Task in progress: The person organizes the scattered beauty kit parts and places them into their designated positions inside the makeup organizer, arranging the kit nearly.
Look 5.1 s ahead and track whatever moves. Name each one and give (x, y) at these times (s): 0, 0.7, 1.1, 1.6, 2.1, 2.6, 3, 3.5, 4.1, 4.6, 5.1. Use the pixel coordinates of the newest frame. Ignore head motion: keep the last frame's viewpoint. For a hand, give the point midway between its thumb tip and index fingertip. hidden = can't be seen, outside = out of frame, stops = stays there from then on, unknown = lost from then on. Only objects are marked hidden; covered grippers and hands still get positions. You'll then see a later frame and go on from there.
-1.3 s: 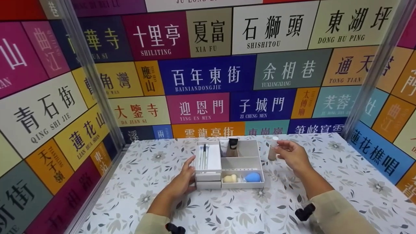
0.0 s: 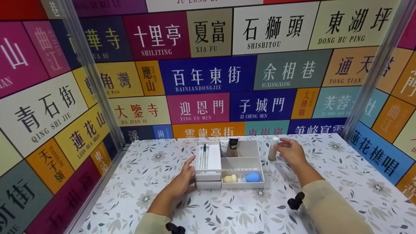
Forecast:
beige foundation bottle with white cap: (273, 149) (273, 149) (273, 145) (268, 142) (254, 142) (251, 143) (249, 143) (249, 148) stops
right hand: (280, 139) (278, 141) (277, 137) (272, 133) (258, 133) (253, 134) (253, 134) (251, 137) (251, 142) (253, 141) (259, 139)

